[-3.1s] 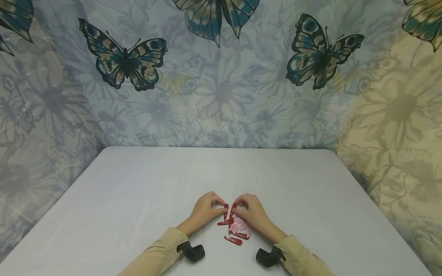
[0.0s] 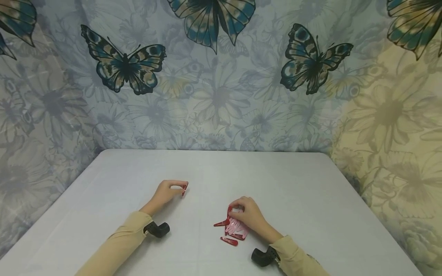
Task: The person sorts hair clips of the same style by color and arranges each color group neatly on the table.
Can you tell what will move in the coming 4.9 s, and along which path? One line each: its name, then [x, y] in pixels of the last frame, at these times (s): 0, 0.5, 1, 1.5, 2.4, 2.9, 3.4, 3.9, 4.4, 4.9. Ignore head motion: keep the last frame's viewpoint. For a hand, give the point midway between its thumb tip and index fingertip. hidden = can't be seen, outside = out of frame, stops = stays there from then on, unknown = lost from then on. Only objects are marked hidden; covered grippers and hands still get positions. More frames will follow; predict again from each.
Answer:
red snap hair clip: [185, 189] [170, 182] [163, 180] [158, 179] [155, 177] stops
left hand: [191, 187] [176, 181] [168, 179] [162, 179] stops
right hand: [235, 212] [235, 212] [236, 212] [236, 212] [236, 212] [236, 212] [235, 211] [235, 212] [236, 208] [240, 203]

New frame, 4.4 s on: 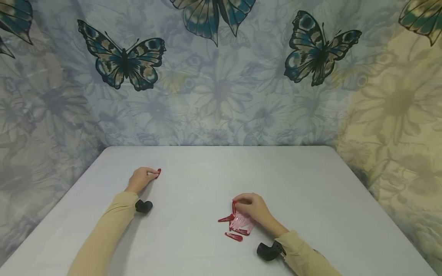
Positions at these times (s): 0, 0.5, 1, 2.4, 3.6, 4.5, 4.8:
red snap hair clip: [234, 207] [237, 204] [235, 203] [231, 201] [204, 175] [173, 169] [171, 169]
right hand: [240, 204] [244, 200] [241, 200] [238, 197] [209, 172] [180, 165] [178, 165]

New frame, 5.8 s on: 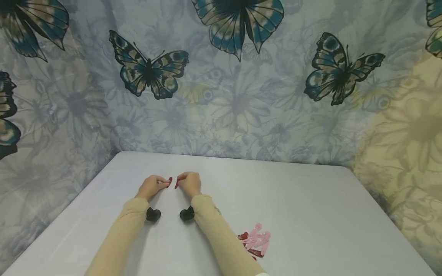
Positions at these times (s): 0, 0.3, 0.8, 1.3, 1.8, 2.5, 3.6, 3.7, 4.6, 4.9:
right hand: [184, 181] [183, 182] [182, 183] [182, 183] [182, 184] [181, 182] [214, 178] [217, 180] [244, 204] [247, 214]

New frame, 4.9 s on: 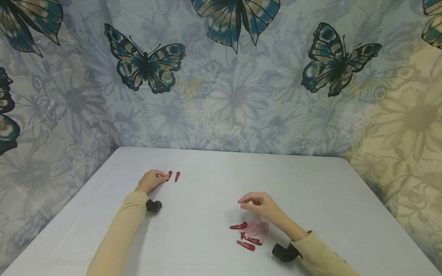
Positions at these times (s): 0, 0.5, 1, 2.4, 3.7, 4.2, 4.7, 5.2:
right hand: [246, 205] [250, 223] [249, 226] [248, 230] [244, 225] [244, 224] [248, 217] [245, 221]

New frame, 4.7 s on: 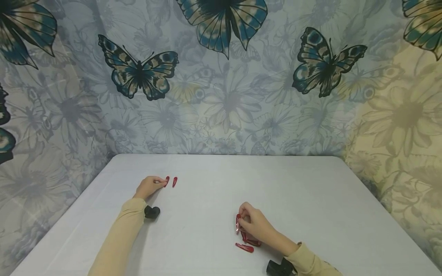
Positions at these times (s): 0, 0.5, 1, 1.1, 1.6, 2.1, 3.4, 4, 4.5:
red snap hair clip: [238, 223] [235, 225] [234, 223] [234, 222] [230, 203] [220, 189] [193, 177] [187, 180] [183, 180]
right hand: [245, 219] [241, 223] [240, 221] [240, 219] [234, 201] [225, 187] [199, 174] [193, 177] [189, 178]

